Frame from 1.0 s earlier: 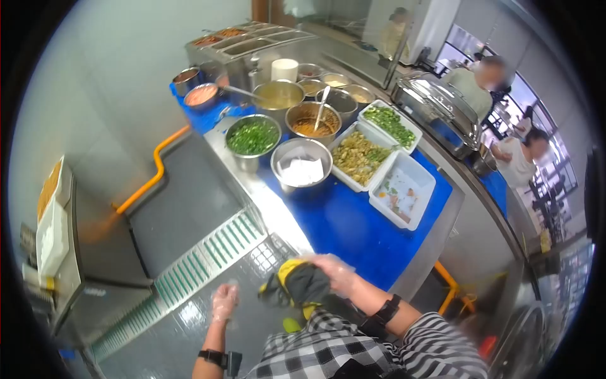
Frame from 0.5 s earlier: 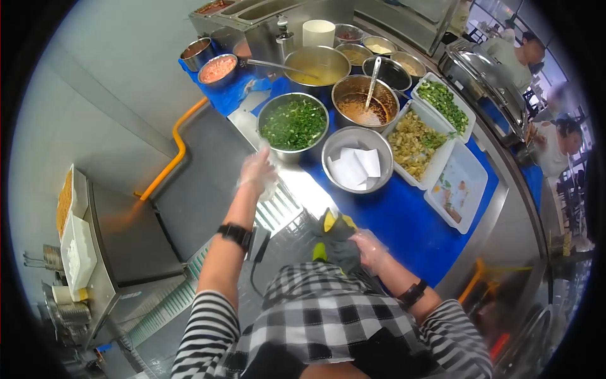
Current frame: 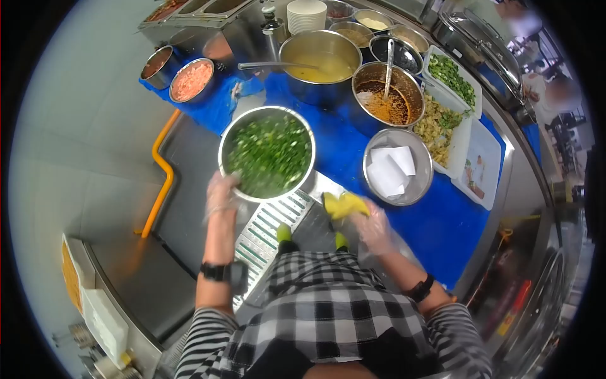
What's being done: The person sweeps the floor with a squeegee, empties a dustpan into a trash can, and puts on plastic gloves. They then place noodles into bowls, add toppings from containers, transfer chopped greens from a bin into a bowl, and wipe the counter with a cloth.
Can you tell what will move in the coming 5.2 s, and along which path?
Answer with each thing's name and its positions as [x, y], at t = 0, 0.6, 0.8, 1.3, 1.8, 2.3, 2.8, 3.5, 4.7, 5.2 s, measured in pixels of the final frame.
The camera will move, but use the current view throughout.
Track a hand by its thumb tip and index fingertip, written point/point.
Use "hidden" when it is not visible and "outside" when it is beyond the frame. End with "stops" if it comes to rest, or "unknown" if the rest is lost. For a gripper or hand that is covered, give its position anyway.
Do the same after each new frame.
grey and yellow cloth: [345, 210] [259, 176] [331, 122] [342, 187] [323, 247] [387, 225] [417, 257] [316, 116] [228, 138] [231, 159]
steel bowl of chopped green onions: [267, 154] [177, 206] [179, 198] [202, 182] [272, 157] [324, 161] [388, 173] [383, 168] stops
steel bowl with white paper slips: [397, 168] [397, 168] [397, 168] [397, 168] [397, 168] [415, 181] [455, 225] [444, 215] stops
left hand: [236, 176]/[234, 166] [158, 228]/[158, 209] [158, 221]/[159, 201] [173, 201]/[176, 181] [227, 163]/[237, 146] [282, 162]/[291, 145] [358, 162]/[354, 160] [238, 131]/[233, 133] [232, 128]/[226, 128] [232, 129]/[223, 127]
right hand: [350, 218]/[347, 204] [268, 167]/[267, 156] [321, 135]/[322, 121] [334, 206]/[335, 199] [340, 238]/[340, 226] [413, 212]/[409, 216] [446, 253]/[439, 250] [318, 112]/[332, 110] [249, 135]/[248, 127] [242, 157]/[234, 155]

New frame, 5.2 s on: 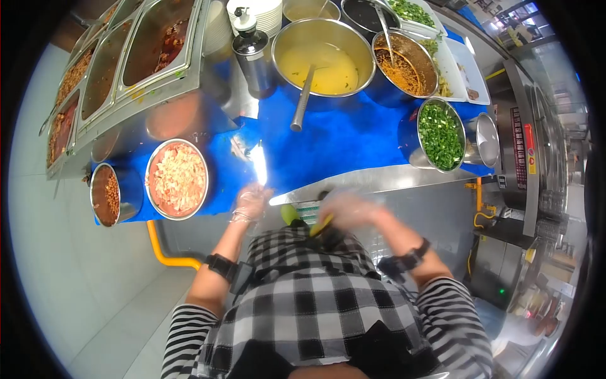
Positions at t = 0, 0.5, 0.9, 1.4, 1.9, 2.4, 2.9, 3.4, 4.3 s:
grey and yellow cloth: [328, 224] [346, 228] [242, 123] [252, 138] [267, 153] [264, 134] [245, 164] [279, 219] [237, 142]
smaller blue towel mat: [218, 184] [218, 184] [218, 184] [211, 197] [206, 196] [205, 200] [188, 206] [214, 200] [205, 202]
left hand: [272, 191]/[262, 196] [274, 198]/[267, 200] [210, 213]/[207, 215] [229, 213]/[221, 207] [216, 206]/[213, 203] [215, 208]/[214, 206] [201, 198]/[202, 195] [246, 213]/[242, 207] [195, 218]/[202, 220]
right hand: [338, 214]/[325, 217] [357, 223]/[347, 211] [254, 134]/[253, 125] [256, 138]/[258, 128] [263, 130]/[256, 120] [251, 117]/[247, 114] [245, 169]/[236, 162] [297, 209]/[291, 209] [225, 152]/[216, 147]

